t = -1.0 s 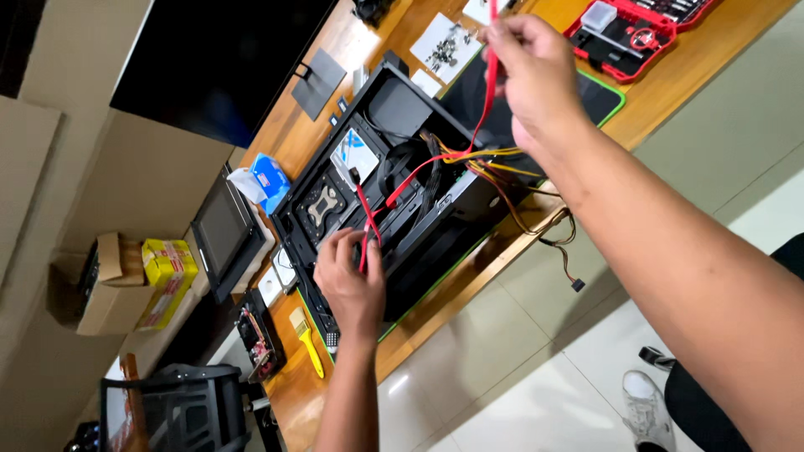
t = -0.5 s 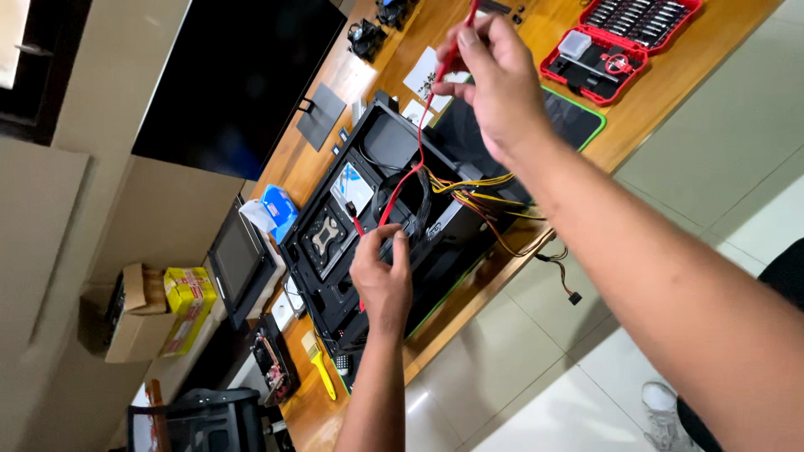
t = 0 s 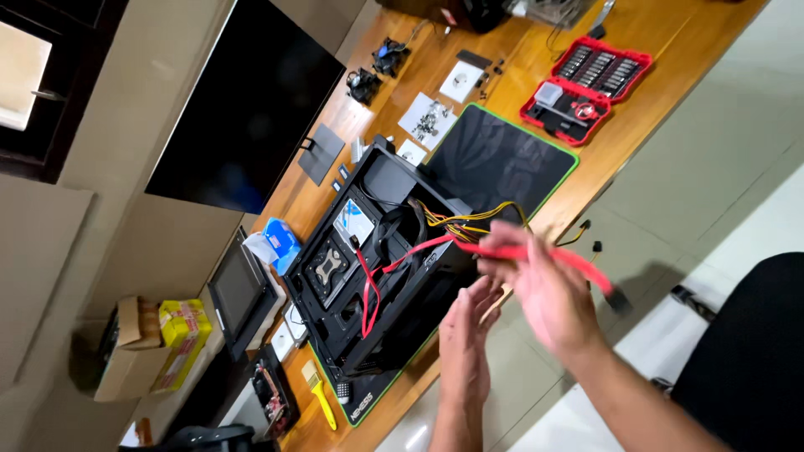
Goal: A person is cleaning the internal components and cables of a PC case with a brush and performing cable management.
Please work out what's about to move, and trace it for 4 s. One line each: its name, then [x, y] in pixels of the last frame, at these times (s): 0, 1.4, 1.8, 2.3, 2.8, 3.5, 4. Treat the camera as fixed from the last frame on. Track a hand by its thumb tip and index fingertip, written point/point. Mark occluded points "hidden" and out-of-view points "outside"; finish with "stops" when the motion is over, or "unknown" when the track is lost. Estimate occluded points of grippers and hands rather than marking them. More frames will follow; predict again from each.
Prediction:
long red SATA cable: [496, 252] [485, 280] [493, 282] [463, 284] [455, 298] [459, 301] [488, 303]
yellow and black power cable bundle: [484, 223] [484, 223] [484, 223] [484, 223] [484, 223] [514, 223] [561, 206]
left hand: [464, 295]/[488, 280] [442, 386]/[449, 364] outside/[423, 443] [436, 447]/[443, 437] [439, 417]/[442, 408] [461, 366]/[473, 357] [484, 393]/[490, 377]
right hand: [534, 241]/[496, 232] [647, 439]/[648, 422] [513, 396]/[515, 384] [447, 314]/[446, 306] [460, 311]/[457, 313] [541, 242]/[554, 243] [622, 202]/[630, 202]

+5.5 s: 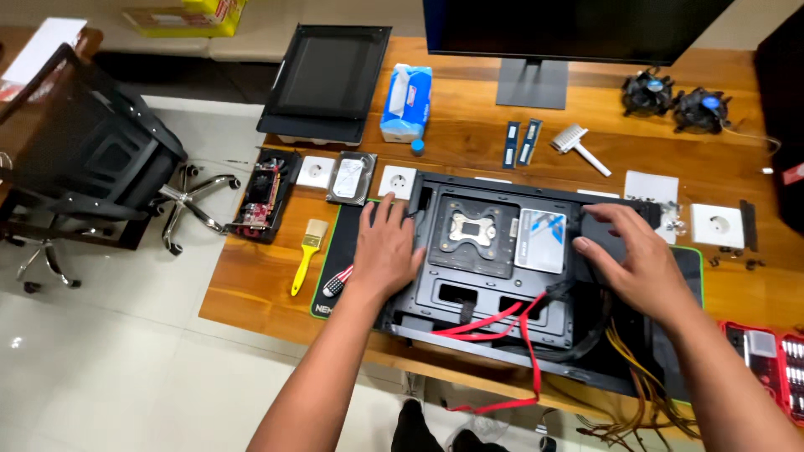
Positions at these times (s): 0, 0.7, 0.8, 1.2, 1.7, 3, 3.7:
black PC case: [528, 276] [513, 272] [515, 271] [518, 273] [510, 273] [502, 272] [502, 272]
red-handled screwdriver: [342, 277] hidden hidden hidden hidden [362, 247] [364, 264]
thin black cable: hidden [390, 258] [393, 258] [400, 261] hidden [406, 367] [374, 339]
left hand: [425, 248]/[407, 232] [401, 236]/[398, 233] [390, 230]/[391, 227] [387, 220]/[389, 218] [392, 213]/[393, 214] [369, 253]/[370, 261] [355, 262]/[359, 247]
right hand: [582, 245]/[585, 213] [430, 268]/[428, 264] [423, 271]/[423, 267] [419, 286]/[425, 286] [398, 263]/[403, 249] [390, 402]/[389, 404] [443, 367]/[428, 346]

